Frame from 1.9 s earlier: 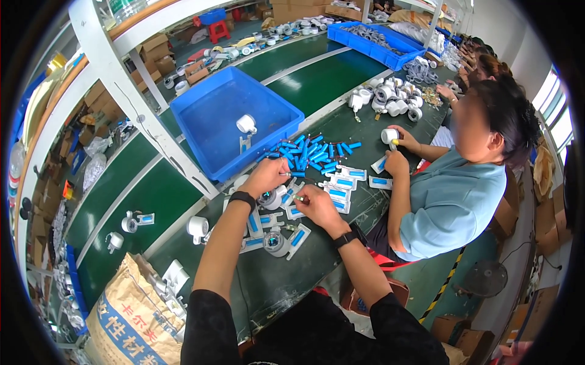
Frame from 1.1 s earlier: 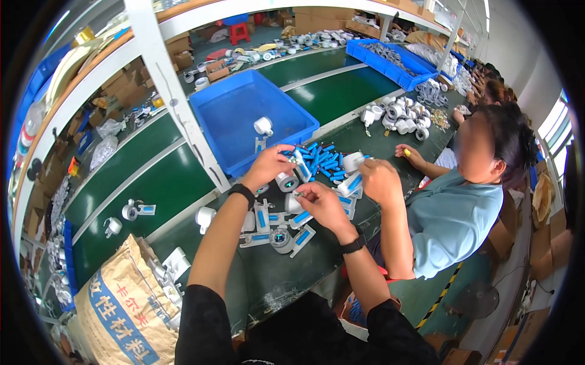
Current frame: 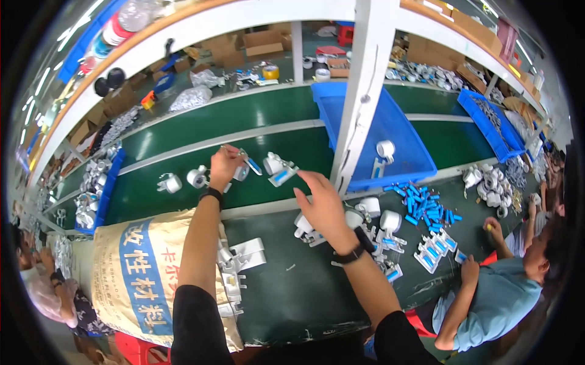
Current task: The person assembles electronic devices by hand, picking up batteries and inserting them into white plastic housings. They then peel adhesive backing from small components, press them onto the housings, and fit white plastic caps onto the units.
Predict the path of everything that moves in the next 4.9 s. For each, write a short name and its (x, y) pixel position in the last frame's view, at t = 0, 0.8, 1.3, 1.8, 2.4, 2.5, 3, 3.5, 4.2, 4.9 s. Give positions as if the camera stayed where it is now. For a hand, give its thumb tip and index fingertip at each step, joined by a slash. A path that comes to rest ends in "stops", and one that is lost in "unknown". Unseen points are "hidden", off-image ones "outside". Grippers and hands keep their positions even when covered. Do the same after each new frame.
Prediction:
white device assembly with blue battery: (244, 169) (240, 175) (234, 176) (219, 175) (147, 209) stops
white device assembly with blue battery: (388, 270) (388, 270) (388, 270) (388, 270) (379, 270) (378, 274) (292, 298) (295, 295) (287, 295) (289, 295)
white device assembly with blue battery: (390, 227) (390, 227) (390, 227) (387, 224) (394, 228) (401, 238) (365, 296) (348, 284) (347, 281) (346, 279)
left hand: (242, 157)/(235, 153) (234, 157)/(229, 156) (231, 158)/(225, 158) (214, 166)/(205, 155) (376, 282)/(386, 253) (369, 289)/(382, 259) (285, 310)/(295, 286) (292, 289)/(290, 288) stops
right hand: (300, 192)/(303, 175) (404, 254)/(413, 240) (393, 246)/(398, 237) (394, 240)/(396, 234) (405, 223)/(405, 218) (408, 224)/(408, 220) (380, 274)/(377, 269) (365, 284)/(370, 275) (369, 281)/(375, 276) (371, 281)/(375, 277)

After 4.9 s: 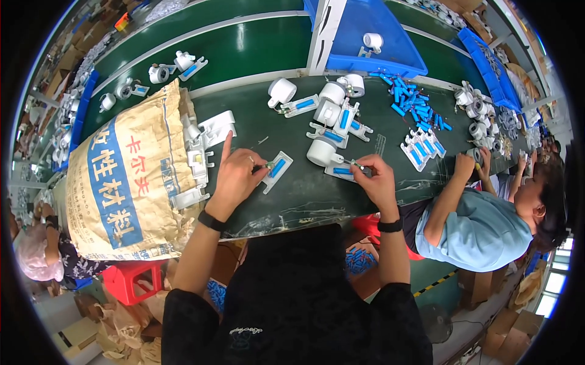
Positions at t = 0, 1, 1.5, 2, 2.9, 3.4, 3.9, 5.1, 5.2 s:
white device assembly with blue battery: (261, 171) (259, 168) (237, 116) (200, 56) (188, 45) stops
white device assembly with blue battery: (326, 158) (328, 155) (281, 89) (237, 32) (249, 37) stops
white device assembly with blue battery: (287, 96) (287, 96) (287, 96) (287, 96) (255, 122) (266, 112) stops
white device assembly with blue battery: (353, 87) (353, 87) (353, 87) (353, 87) (353, 87) (353, 87) (353, 87) (308, 92) (308, 92)
white device assembly with blue battery: (335, 97) (335, 97) (335, 97) (335, 97) (335, 97) (316, 114) (296, 120) stops
white device assembly with blue battery: (327, 118) (327, 118) (327, 118) (327, 118) (307, 140) (313, 157) stops
left hand: (264, 169)/(260, 168) (265, 167)/(262, 164) (232, 93)/(233, 92) (196, 51)/(192, 53) (250, 125)/(252, 106) (308, 124)/(314, 100) (258, 113)/(274, 91) (291, 112)/(304, 103) (291, 112)/(304, 104)
right hand: (354, 169)/(359, 164) (356, 168)/(360, 162) (291, 73)/(291, 65) (250, 51)/(253, 36) (307, 163)/(309, 136) (336, 131)/(345, 116) (360, 120)/(370, 107) (372, 104)/(377, 100) (371, 103)/(377, 100)

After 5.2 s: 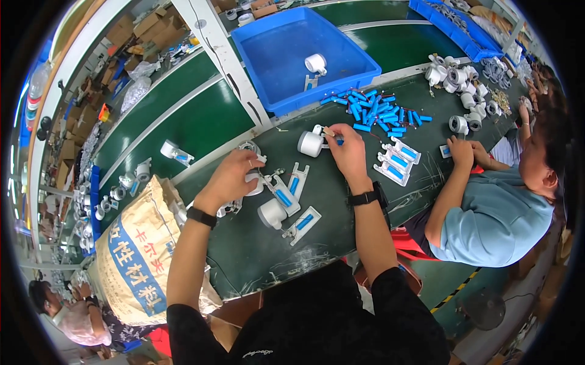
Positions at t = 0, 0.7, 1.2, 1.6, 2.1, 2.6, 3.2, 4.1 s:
white device assembly with blue battery: (255, 157) (277, 164) (276, 166) (276, 165) (277, 165) (275, 166) (274, 166) (289, 163)
white device assembly with blue battery: (316, 142) (314, 146) (311, 148) (307, 148) (308, 148) (305, 148) (305, 148) (313, 146)
left hand: (253, 177)/(261, 165) (279, 160)/(285, 152) (277, 159)/(278, 149) (278, 159)/(279, 151) (279, 160)/(279, 156) (279, 162)/(276, 157) (280, 162)/(276, 157) (284, 160)/(284, 148)

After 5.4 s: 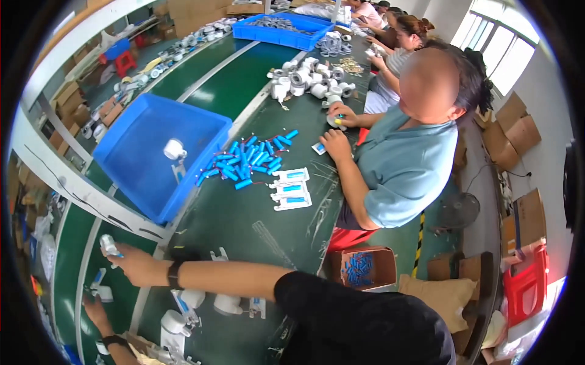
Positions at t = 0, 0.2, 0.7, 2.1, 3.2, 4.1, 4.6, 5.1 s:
white device assembly with blue battery: (101, 288) (96, 337) stops
white device assembly with blue battery: (110, 246) (102, 306) stops
white device assembly with blue battery: (195, 294) (195, 294) (205, 310) (214, 318) (219, 324) (214, 324) (215, 323) (209, 326)
white device assembly with blue battery: (233, 305) (233, 305) (243, 313) (252, 262) (247, 271) (244, 266) stops
left hand: (92, 290)/(86, 284) (145, 298)/(134, 283) (215, 301)/(196, 283) (224, 307)/(219, 300) (225, 312)/(218, 312) (224, 311)/(218, 310) (222, 310)/(216, 312) (219, 309)/(214, 310)
right hand: (127, 269)/(112, 254) (206, 266)/(200, 261) (257, 302)/(232, 292) (275, 250)/(269, 233) (277, 257)/(270, 255) (278, 260)/(276, 252) stops

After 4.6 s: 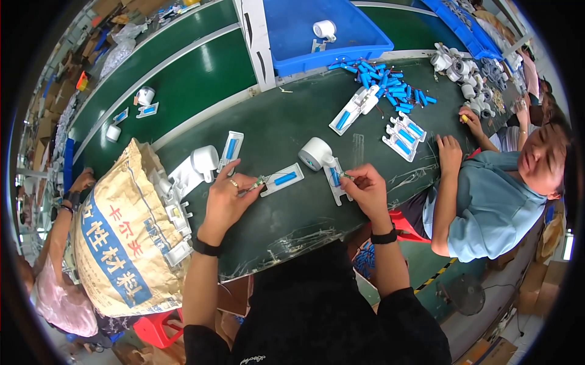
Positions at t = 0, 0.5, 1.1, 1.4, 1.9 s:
white device assembly with blue battery: (259, 183) (257, 180) (257, 181) (240, 172) (161, 97)
white device assembly with blue battery: (321, 159) (321, 156) (322, 157) (316, 157) (189, 82)
left hand: (257, 187)/(251, 184) (256, 183)/(251, 180) (257, 185)/(253, 176) (234, 149)/(225, 132) (161, 79)/(155, 78)
right hand: (342, 182)/(347, 174) (342, 180)/(347, 172) (343, 179)/(348, 171) (321, 140)/(320, 127) (192, 67)/(191, 62)

